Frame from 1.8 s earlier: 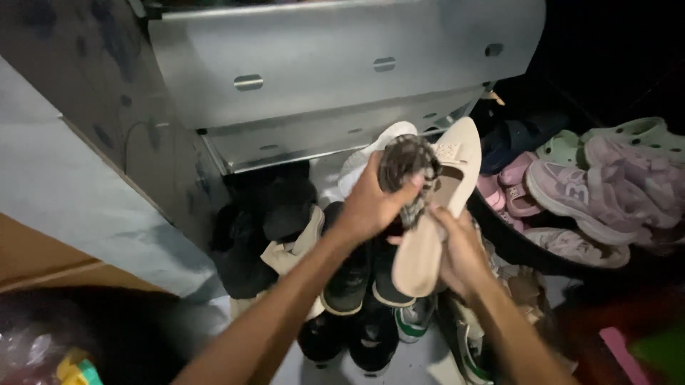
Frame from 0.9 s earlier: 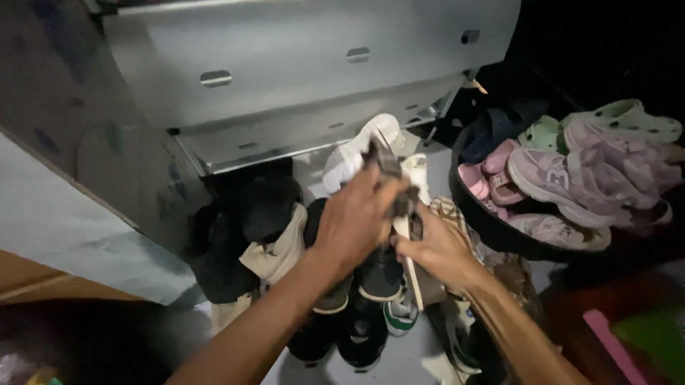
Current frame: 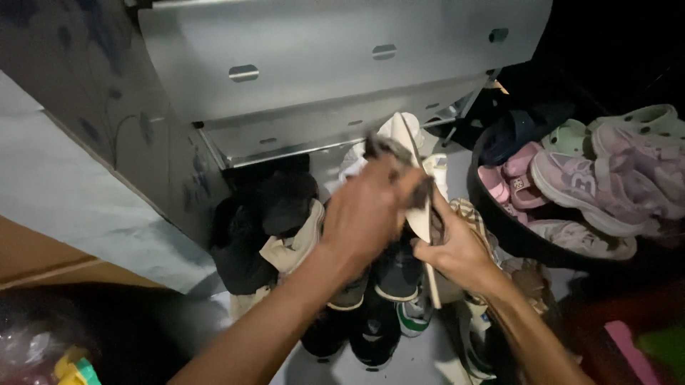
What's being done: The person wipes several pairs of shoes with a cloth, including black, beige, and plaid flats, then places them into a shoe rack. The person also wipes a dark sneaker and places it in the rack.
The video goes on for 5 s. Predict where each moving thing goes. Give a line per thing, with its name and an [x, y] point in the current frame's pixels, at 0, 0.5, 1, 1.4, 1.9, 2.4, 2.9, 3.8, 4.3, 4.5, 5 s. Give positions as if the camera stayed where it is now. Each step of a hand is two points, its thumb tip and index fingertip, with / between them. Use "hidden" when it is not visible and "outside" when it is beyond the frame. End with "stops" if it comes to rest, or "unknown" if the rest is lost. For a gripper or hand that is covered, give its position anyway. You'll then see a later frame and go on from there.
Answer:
beige pointed flat shoe: [422, 209] [440, 223] [442, 239] [442, 228] [457, 202] [455, 187] [467, 161] [495, 168] [470, 177] [482, 178] [486, 206]
dark plaid cloth: [398, 171] [346, 142] [373, 153] [392, 177] [433, 232] [431, 213] [428, 189] [440, 212] [430, 216] [439, 236] [439, 246]
left hand: [403, 200]/[416, 181] [355, 128]/[356, 107] [365, 187]/[403, 150] [403, 174]/[402, 138] [448, 236]/[448, 212] [440, 244]/[448, 204] [452, 233]/[457, 180] [451, 262]/[472, 220] [419, 226]/[436, 196] [425, 253]/[438, 212] [422, 236]/[437, 203]
right hand: [415, 247]/[426, 182] [448, 264]/[422, 223] [453, 274]/[418, 228] [467, 188]/[412, 215] [487, 159]/[450, 174] [490, 164]/[441, 160] [489, 191]/[453, 183] [521, 163]/[484, 159] [499, 178]/[449, 160] [514, 174]/[456, 162] [495, 186]/[462, 178]

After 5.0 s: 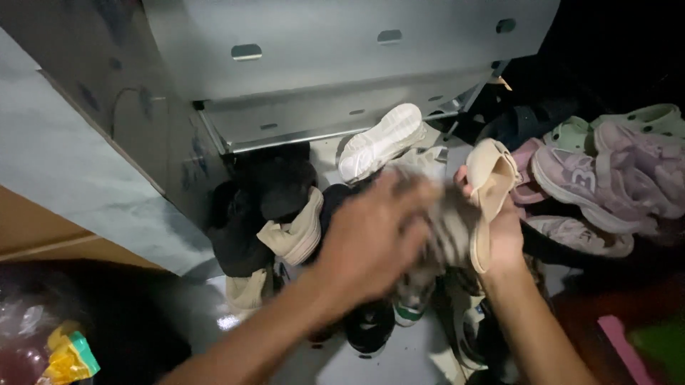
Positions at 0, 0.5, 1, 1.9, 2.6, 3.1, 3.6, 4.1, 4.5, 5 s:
beige pointed flat shoe: [488, 198] [489, 205] [492, 195] [485, 172] [487, 199] [427, 187] [443, 214] [453, 249] [449, 252] [459, 264]
dark plaid cloth: [441, 233] [446, 235] [439, 222] [428, 275] [420, 226] [366, 184] [372, 181] [402, 140] [400, 149] [403, 177]
left hand: [424, 222]/[441, 190] [461, 269]/[462, 196] [425, 244]/[484, 251] [452, 246]/[446, 227] [452, 262]/[441, 192] [399, 162]/[393, 127] [400, 131]/[394, 107] [402, 180]/[427, 128] [399, 183]/[424, 164] [398, 215]/[420, 201]
right hand: [498, 178]/[465, 170] [513, 189]/[475, 168] [503, 165]/[484, 165] [480, 170]/[466, 190] [480, 186]/[472, 170] [487, 168]/[467, 177] [409, 188]/[416, 129] [414, 181]/[414, 157] [421, 180]/[403, 184] [434, 193]/[411, 210]

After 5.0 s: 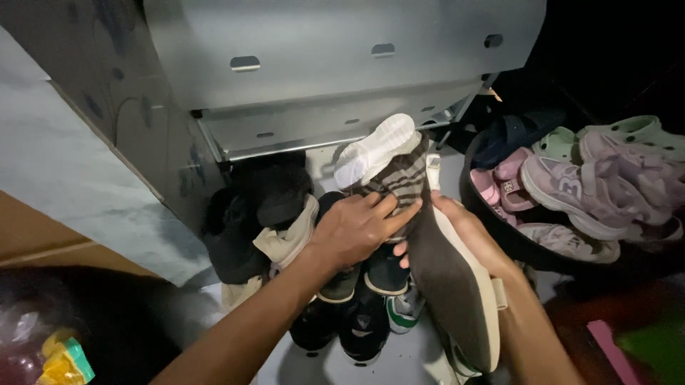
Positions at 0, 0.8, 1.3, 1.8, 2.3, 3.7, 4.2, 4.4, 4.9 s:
beige pointed flat shoe: [452, 267] [459, 257] [445, 251] [417, 216] [431, 102] outside outside outside outside
dark plaid cloth: [398, 184] [377, 233] [357, 236] stops
left hand: [393, 220]/[414, 207] [381, 257]/[381, 223] [409, 224]/[396, 146] [401, 215]/[409, 201] [425, 136]/[420, 107] outside outside outside outside
right hand: [428, 199]/[406, 216] [468, 201]/[412, 208] [435, 219]/[412, 205] [435, 229]/[414, 197] [445, 127]/[462, 108] outside outside outside outside

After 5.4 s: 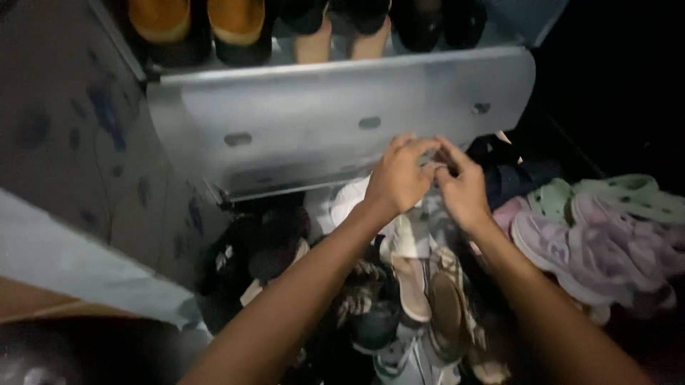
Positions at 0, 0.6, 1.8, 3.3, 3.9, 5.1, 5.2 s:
beige pointed flat shoe: [410, 280] [420, 305] [415, 284] [403, 285] [400, 282] [413, 280] [414, 280]
dark plaid cloth: [361, 291] [361, 291] [361, 291] [388, 232] [378, 256] [382, 231] [375, 223]
left hand: [429, 165]/[437, 145] [420, 304]/[410, 295] [405, 339]/[412, 304] [398, 260]/[400, 244] [379, 227]/[376, 220] [376, 238]/[395, 223] [366, 227]/[380, 217]
right hand: [440, 166]/[436, 137] [427, 247]/[430, 230] [450, 268]/[414, 274] [384, 290]/[393, 249] [376, 327]/[395, 252] [393, 292]/[402, 254] [397, 291]/[404, 258]

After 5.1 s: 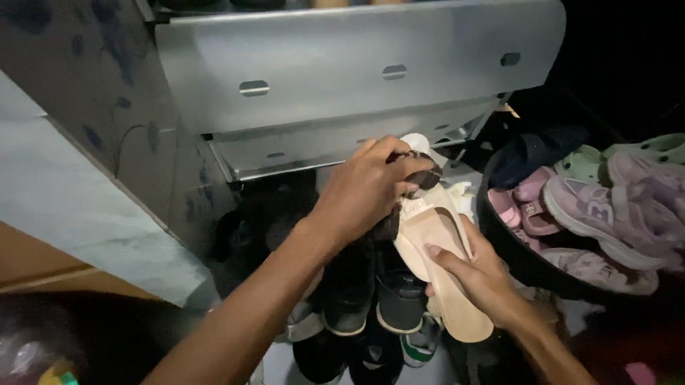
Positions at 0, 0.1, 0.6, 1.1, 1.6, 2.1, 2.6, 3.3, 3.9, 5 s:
beige pointed flat shoe: [439, 251] [440, 251] [457, 218] [440, 231] [464, 201] [466, 203] [453, 218] [511, 190] [482, 185] [503, 195]
dark plaid cloth: [413, 182] [406, 172] [412, 261] [387, 201] [462, 239] [452, 218] [435, 200] [466, 254] [452, 223] [454, 229]
left hand: [409, 185]/[431, 167] [396, 175]/[415, 156] [423, 228]/[426, 203] [398, 171]/[406, 149] [458, 252]/[462, 213] [445, 276]/[473, 219] [462, 237]/[463, 213] [465, 312]/[496, 262] [452, 242]/[473, 214] [440, 288]/[474, 235]
right hand: [429, 246]/[434, 210] [434, 244]/[436, 214] [485, 213]/[456, 225] [468, 218]/[434, 232] [507, 218]/[451, 223] [498, 214]/[459, 198] [471, 215]/[456, 198] [548, 193]/[498, 185] [512, 194]/[469, 178] [477, 198]/[467, 198]

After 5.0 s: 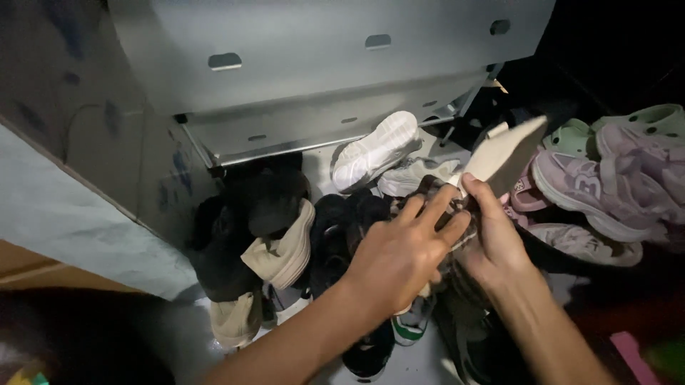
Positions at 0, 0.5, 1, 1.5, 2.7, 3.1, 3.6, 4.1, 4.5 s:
beige pointed flat shoe: [490, 171] [498, 192] [527, 178] [502, 160] [497, 164] [507, 163] [537, 165] [518, 153] [500, 164]
dark plaid cloth: [441, 209] [430, 227] [416, 260] [407, 270] [448, 222] [389, 224] [430, 269] [448, 208] [431, 216]
left hand: [428, 270]/[461, 214] [416, 232]/[443, 221] [439, 220]/[409, 184] [420, 224]/[400, 229] [462, 246]/[466, 242] [392, 207]/[385, 191] [460, 240]/[426, 233] [471, 258]/[471, 199] [443, 258]/[464, 229]
right hand: [464, 176]/[454, 176] [495, 168]/[468, 168] [481, 169]/[477, 159] [516, 168]/[450, 174] [510, 156]/[461, 182] [539, 159]/[484, 159] [556, 191]/[478, 160] [530, 186]/[481, 176] [516, 185]/[443, 179]

